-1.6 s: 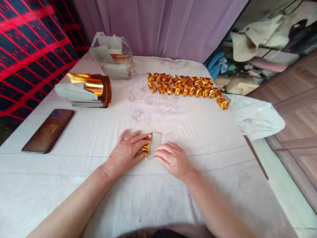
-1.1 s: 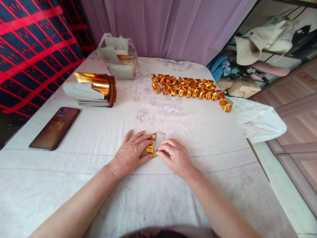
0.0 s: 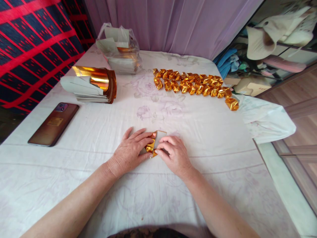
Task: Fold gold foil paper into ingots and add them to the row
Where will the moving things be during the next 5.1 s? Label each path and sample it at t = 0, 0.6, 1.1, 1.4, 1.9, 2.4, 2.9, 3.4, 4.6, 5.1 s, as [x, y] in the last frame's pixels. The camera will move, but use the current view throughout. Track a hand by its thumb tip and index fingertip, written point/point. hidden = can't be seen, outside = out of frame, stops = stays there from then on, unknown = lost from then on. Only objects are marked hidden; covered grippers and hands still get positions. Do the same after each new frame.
left hand: [153, 153]/[154, 143] [153, 155]/[154, 143] [155, 154]/[154, 142] [154, 153]/[154, 142] [153, 153]/[154, 142] [152, 153]/[154, 142] [152, 153]/[154, 141] [150, 150]/[154, 141] [148, 150]/[154, 139] [147, 146]/[159, 137]
right hand: [157, 149]/[157, 150] [157, 148]/[157, 150] [157, 147]/[157, 150] [156, 147]/[157, 149] [155, 149]/[157, 148] [159, 146]/[162, 145] [161, 148]/[158, 150] [157, 150]/[156, 152] [167, 149]/[160, 150] [173, 140]/[164, 133]

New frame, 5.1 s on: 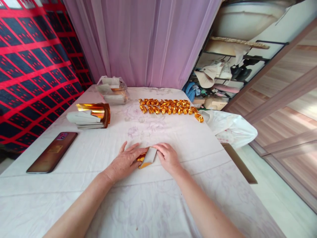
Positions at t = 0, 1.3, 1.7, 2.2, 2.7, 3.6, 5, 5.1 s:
gold foil paper sheet: [147, 157] [139, 159] [139, 160] stops
left hand: [138, 160]/[148, 151] [136, 171]/[137, 172] [141, 170]/[140, 170] [141, 168]/[140, 171] [141, 168]/[139, 172] [141, 168]/[139, 171] [137, 170]/[141, 168] [137, 170]/[142, 168]
right hand: [160, 152]/[152, 147] [148, 167]/[145, 167] [148, 167]/[146, 168] [149, 167]/[147, 166] [150, 168]/[147, 166] [148, 165]/[147, 167] [145, 169]/[146, 166] [144, 169]/[146, 166]

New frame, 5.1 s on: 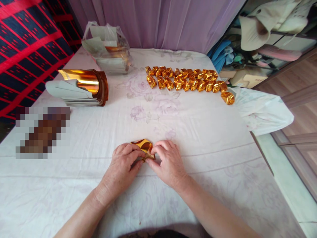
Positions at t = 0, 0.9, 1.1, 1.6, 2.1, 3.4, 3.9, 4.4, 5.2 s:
gold foil paper sheet: [145, 149] [145, 150] [143, 150] [143, 150] [147, 149] [148, 151] [148, 155] stops
left hand: [141, 159]/[146, 157] [137, 159]/[143, 158] [129, 154]/[134, 157] [130, 150]/[134, 140] [136, 153]/[140, 148] [140, 156]/[141, 154] [138, 157]/[140, 156] [138, 158]/[141, 157] [139, 156]/[138, 156]
right hand: [148, 158]/[151, 156] [148, 160]/[151, 155] [148, 160]/[151, 156] [150, 158]/[149, 152] [159, 153]/[151, 143] [159, 156]/[156, 156] [162, 159]/[155, 160] [161, 159]/[152, 161] [160, 157]/[161, 159]

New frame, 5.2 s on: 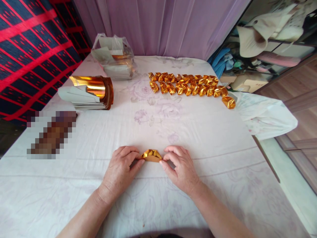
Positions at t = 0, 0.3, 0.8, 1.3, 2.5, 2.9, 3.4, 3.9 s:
left hand: [142, 158]/[141, 159] [142, 157]/[140, 159] [143, 155]/[139, 159] [141, 154]/[141, 155] [145, 157]/[149, 150] [145, 156]/[149, 150] [146, 156]/[149, 150] [137, 167]/[142, 154]
right hand: [163, 160]/[164, 162] [163, 158]/[165, 161] [163, 157]/[166, 162] [164, 157]/[158, 151] [164, 165]/[160, 151] [159, 169]/[158, 152] [153, 176]/[152, 154] [153, 177]/[153, 156]

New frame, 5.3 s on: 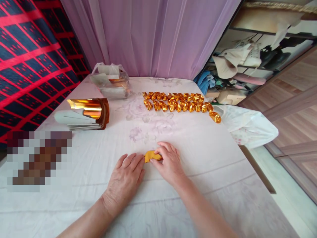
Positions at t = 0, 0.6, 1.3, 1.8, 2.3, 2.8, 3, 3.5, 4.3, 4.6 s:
gold foil paper sheet: [152, 156] [153, 156] [146, 159] [145, 160] [147, 158] [151, 159] [152, 163] [154, 165] [154, 162] [152, 160]
left hand: [142, 168]/[146, 160] [142, 168]/[146, 159] [138, 171]/[142, 164] [137, 174]/[140, 168] [138, 174]/[141, 164] [146, 179]/[148, 169] [158, 190]/[156, 174] [159, 193]/[156, 167] [154, 181]/[153, 168] [147, 171]/[148, 162]
right hand: [153, 158]/[154, 154] [166, 158]/[160, 158] [146, 156]/[146, 155] [146, 154]/[146, 155] [153, 147]/[151, 149] [162, 156]/[156, 155] [159, 155]/[155, 155] [155, 153]/[156, 153] [167, 152]/[158, 149] [164, 156]/[157, 151]

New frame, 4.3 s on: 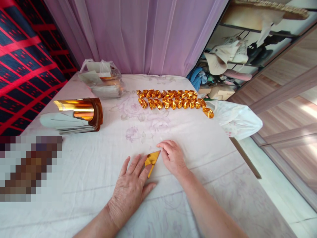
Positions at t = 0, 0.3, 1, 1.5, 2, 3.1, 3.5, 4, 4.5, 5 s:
gold foil paper sheet: [152, 161] [150, 159] [146, 156] [149, 137] [147, 138] [147, 139] [145, 141] [145, 139] [146, 141] [148, 139]
left hand: [153, 180]/[151, 167] [146, 171]/[146, 162] [140, 164]/[141, 158] [142, 137]/[141, 138] [138, 137]/[139, 139] [140, 140]/[142, 140] [142, 140]/[144, 143] [136, 138]/[137, 141] [141, 140]/[141, 139] [138, 139]/[139, 140]
right hand: [164, 150]/[156, 147] [161, 154]/[155, 150] [158, 151]/[155, 153] [159, 135]/[158, 136] [157, 136]/[154, 138] [153, 137]/[150, 134] [148, 139]/[146, 142] [155, 135]/[153, 138] [152, 138]/[150, 140] [159, 134]/[157, 137]

